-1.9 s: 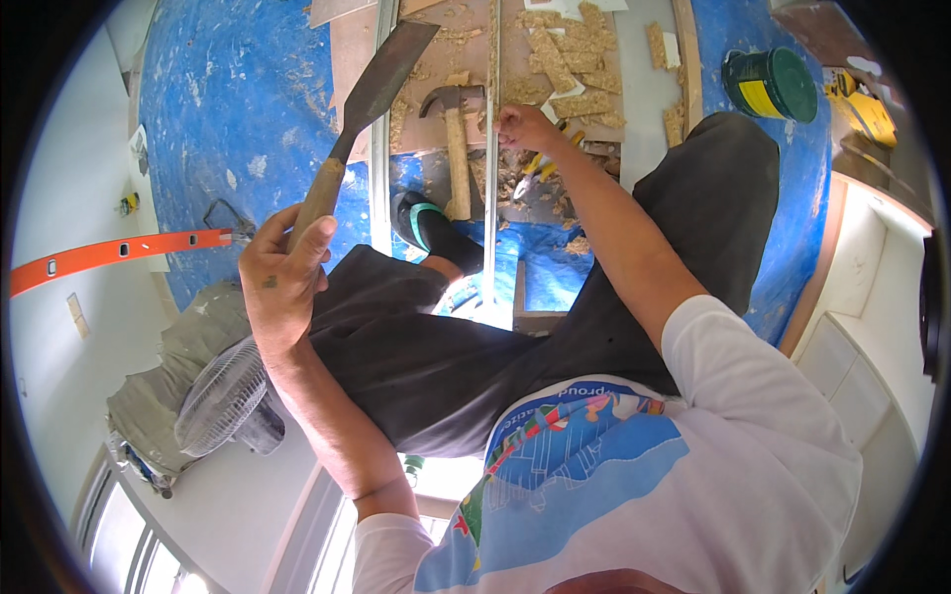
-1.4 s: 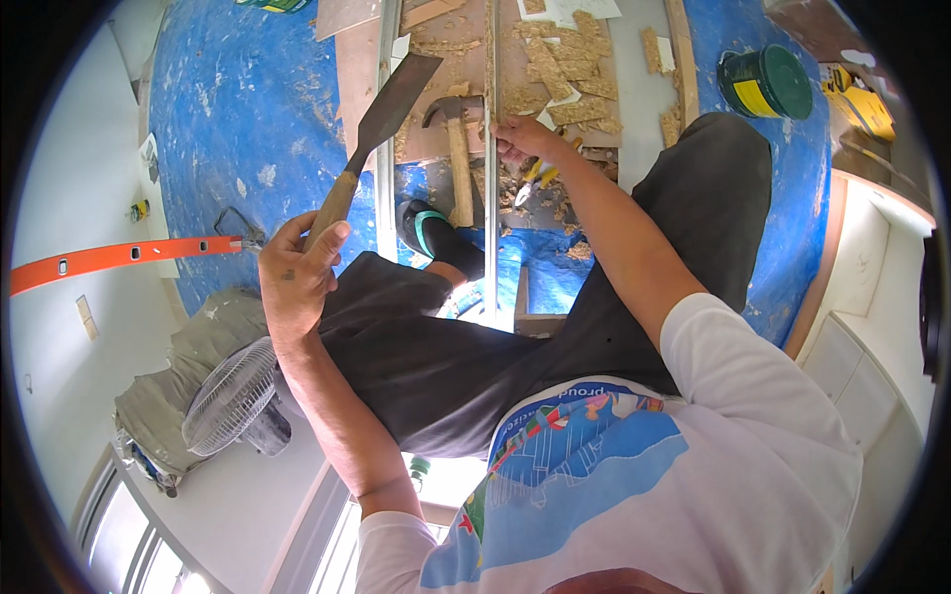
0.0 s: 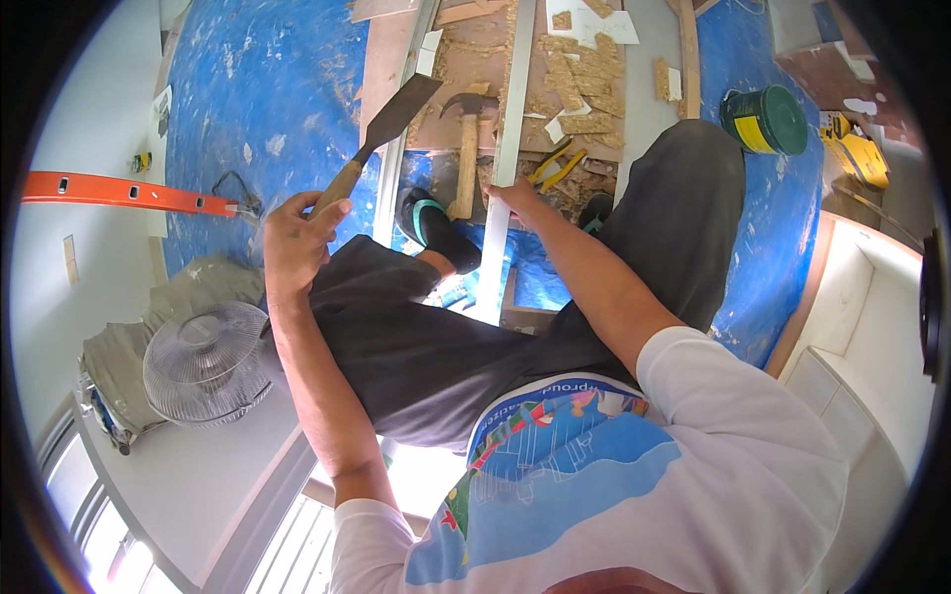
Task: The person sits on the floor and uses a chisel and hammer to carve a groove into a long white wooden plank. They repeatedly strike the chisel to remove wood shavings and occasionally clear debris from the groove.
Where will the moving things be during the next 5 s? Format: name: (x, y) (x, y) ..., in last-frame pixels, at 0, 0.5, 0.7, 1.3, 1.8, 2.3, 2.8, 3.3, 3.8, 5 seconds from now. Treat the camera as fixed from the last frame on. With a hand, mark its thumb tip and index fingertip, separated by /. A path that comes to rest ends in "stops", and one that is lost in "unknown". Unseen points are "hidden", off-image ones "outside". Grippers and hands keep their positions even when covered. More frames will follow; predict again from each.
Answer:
wide chisel with wooden handle: (364, 153) (387, 168) (348, 162) (281, 216) (269, 299) (376, 354) (407, 356) (446, 356) (453, 346) (451, 314)
long white grooved plank with wood residue: (510, 126) (507, 131) (506, 138) (500, 120) (480, 108) (461, 237) (463, 258) (499, 249) (501, 248) (508, 216)
left hand: (349, 201)/(334, 202) (369, 209)/(354, 214) (333, 219)/(326, 225) (289, 267)/(304, 265) (301, 402)/(291, 357) (388, 423)/(370, 400) (411, 423)/(387, 400) (448, 421)/(423, 403) (455, 413)/(437, 400) (456, 379)/(441, 369)
right hand: (481, 189)/(489, 185) (486, 180)/(492, 177) (480, 161)/(489, 155) (477, 76)/(478, 79) (467, 128)/(448, 144) (442, 311)/(436, 307) (455, 297)/(447, 292) (483, 288)/(479, 285) (487, 279)/(481, 280) (497, 245)/(483, 255)

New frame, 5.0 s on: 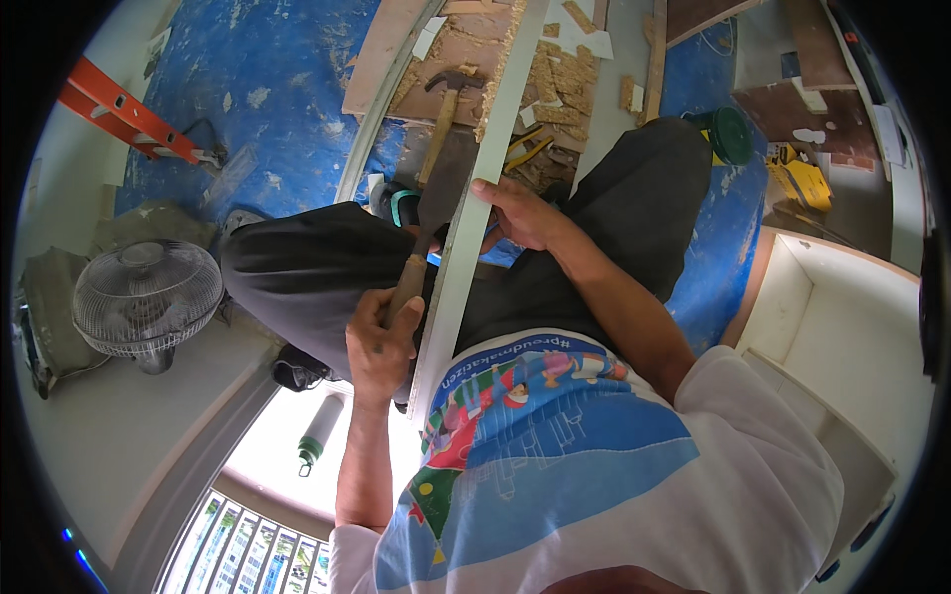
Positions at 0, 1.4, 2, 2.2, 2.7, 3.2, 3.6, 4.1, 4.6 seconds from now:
wide chisel with wooden handle: (425, 238) (435, 209) (451, 211) (447, 209) (479, 239) (469, 233) (466, 191) (468, 211) (466, 179)
long white grooved plank with wood residue: (492, 156) (492, 157) (498, 150) (498, 153) (513, 133) (517, 136) (509, 137) (506, 144) (505, 133)
left hand: (421, 306)/(404, 301) (428, 276)/(404, 265) (441, 276)/(419, 244) (439, 280)/(417, 243) (459, 339)/(446, 284) (463, 312)/(435, 263) (456, 269)/(433, 235) (456, 293)/(431, 252) (446, 244)/(441, 218)
right hand: (479, 176)/(459, 195) (517, 132)/(480, 145) (521, 126)/(482, 141) (524, 124)/(482, 136) (538, 128)/(499, 145) (537, 126)/(493, 145) (533, 120)/(486, 131) (534, 122)/(482, 122) (531, 113)/(484, 118)

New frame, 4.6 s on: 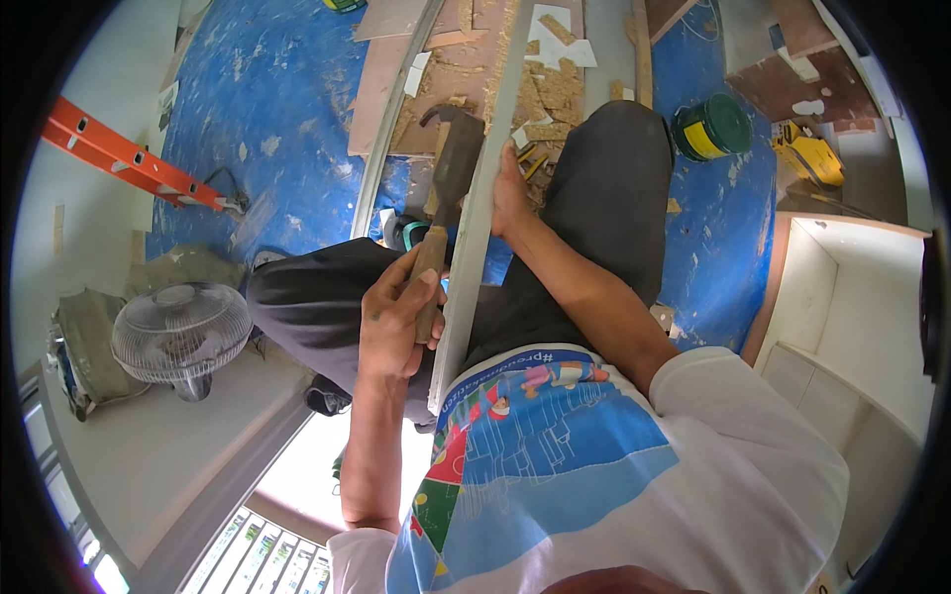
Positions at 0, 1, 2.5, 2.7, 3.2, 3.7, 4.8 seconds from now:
wide chisel with wooden handle: (444, 212) (467, 213) (455, 193) (462, 199) (454, 185) (458, 208) (458, 173)
left hand: (429, 273)/(430, 250) (458, 294)/(444, 247) (455, 260)/(436, 227) (461, 275)/(438, 232) (445, 242)/(433, 215) (464, 278)/(437, 243) (443, 228)/(446, 205)

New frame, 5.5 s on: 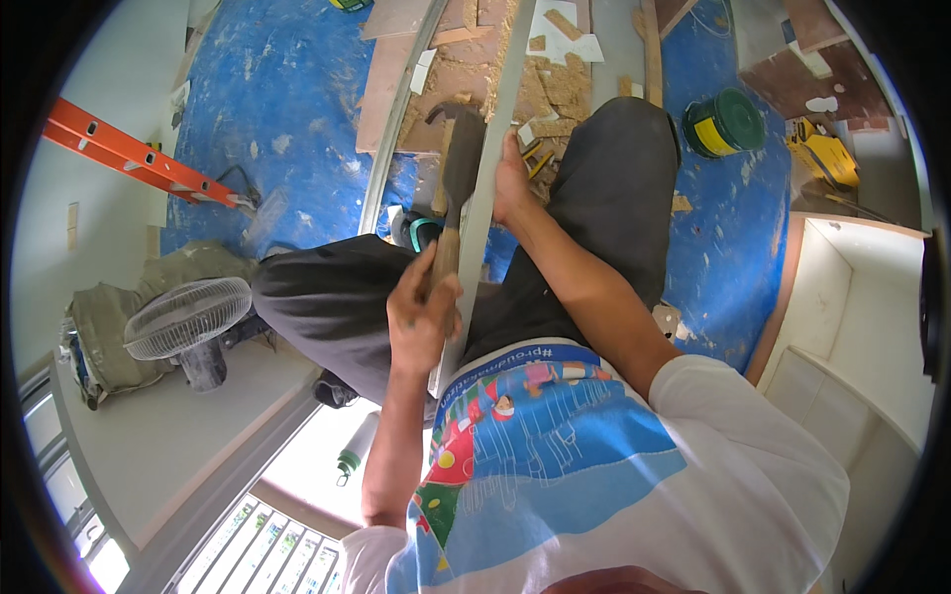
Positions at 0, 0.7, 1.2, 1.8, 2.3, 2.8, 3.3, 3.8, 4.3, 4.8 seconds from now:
wide chisel with wooden handle: (453, 212) (451, 186) (470, 177) (455, 178) (434, 177) (436, 180) stops
left hand: (452, 286)/(436, 257) (453, 242)/(439, 219) (478, 247)/(451, 207) (451, 259)/(426, 223) (462, 213)/(469, 201) (465, 217)/(473, 206) (464, 218)/(479, 213) (460, 221)/(470, 216) stops
right hand: (513, 128)/(468, 131) (512, 131)/(472, 138) (514, 128)/(482, 138) (524, 126)/(485, 149) (526, 126)/(497, 152) (510, 106)/(523, 107) (527, 95)/(533, 94) (506, 110)/(512, 105) (520, 128)/(520, 125) (502, 114)/(515, 119)

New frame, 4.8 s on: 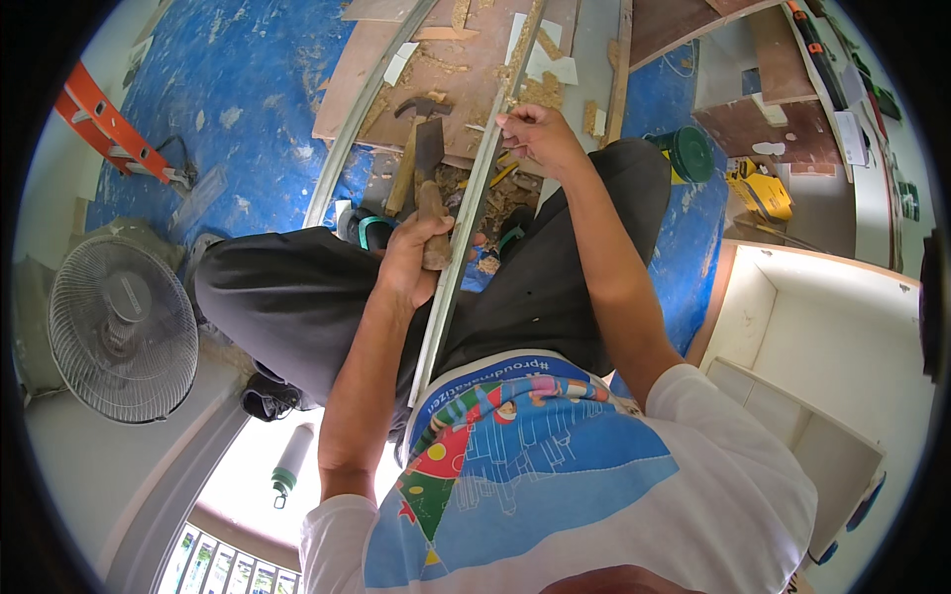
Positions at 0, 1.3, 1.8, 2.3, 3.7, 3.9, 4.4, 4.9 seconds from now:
wide chisel with wooden handle: (429, 177) (426, 181) (384, 176) (429, 272) (464, 207) (470, 193) (464, 197) (401, 279)
long white grooved plank with wood residue: (483, 163) (479, 165) (461, 166) (471, 177) (483, 167) (485, 166) (475, 173) (459, 182)
left hand: (446, 220)/(451, 216) (444, 222)/(453, 216) (401, 260)/(397, 221) (428, 353)/(413, 301) (460, 284)/(440, 225) (463, 272)/(446, 216) (457, 275)/(436, 222) (392, 352)/(382, 302)
right hand: (496, 118)/(504, 125) (514, 110)/(507, 120) (497, 131)/(455, 144) (506, 135)/(460, 148) (500, 133)/(476, 160) (501, 135)/(475, 160) (503, 136)/(460, 143) (500, 133)/(456, 137)

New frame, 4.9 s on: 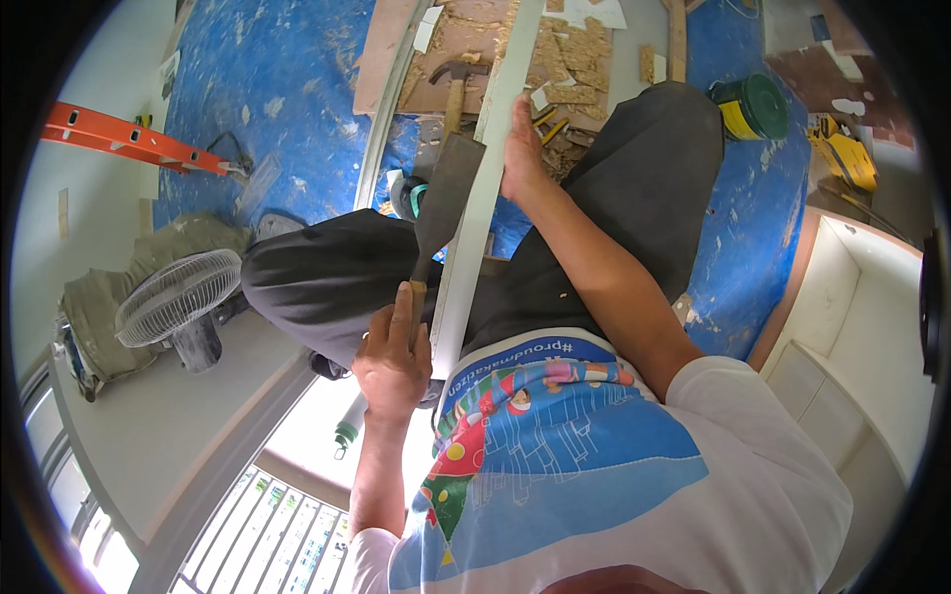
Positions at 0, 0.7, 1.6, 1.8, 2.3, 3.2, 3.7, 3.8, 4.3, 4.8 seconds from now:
wide chisel with wooden handle: (423, 260) (429, 230) (442, 185) (451, 153) (456, 157) (421, 246) (440, 258) (440, 258) (416, 276) (426, 264)
long white grooved plank with wood residue: (492, 148) (491, 144) (493, 135) (495, 132) (507, 94) (480, 130) (490, 154) stops
left hand: (418, 330)/(401, 285) (428, 296)/(418, 252) (444, 246)/(437, 197) (450, 224)/(437, 174) (472, 248)/(455, 201) (437, 330)/(422, 293) (450, 343)/(428, 299) (451, 342)/(429, 299) (422, 353)/(402, 312) (430, 340)/(404, 299)
right hand: (526, 93)/(486, 101) (523, 94)/(481, 103) (523, 93)/(478, 103) (524, 92)/(477, 104) (521, 95)/(481, 109) outside (505, 129)/(479, 146) (506, 124)/(481, 142) (520, 129)/(481, 150) (504, 125)/(470, 135)

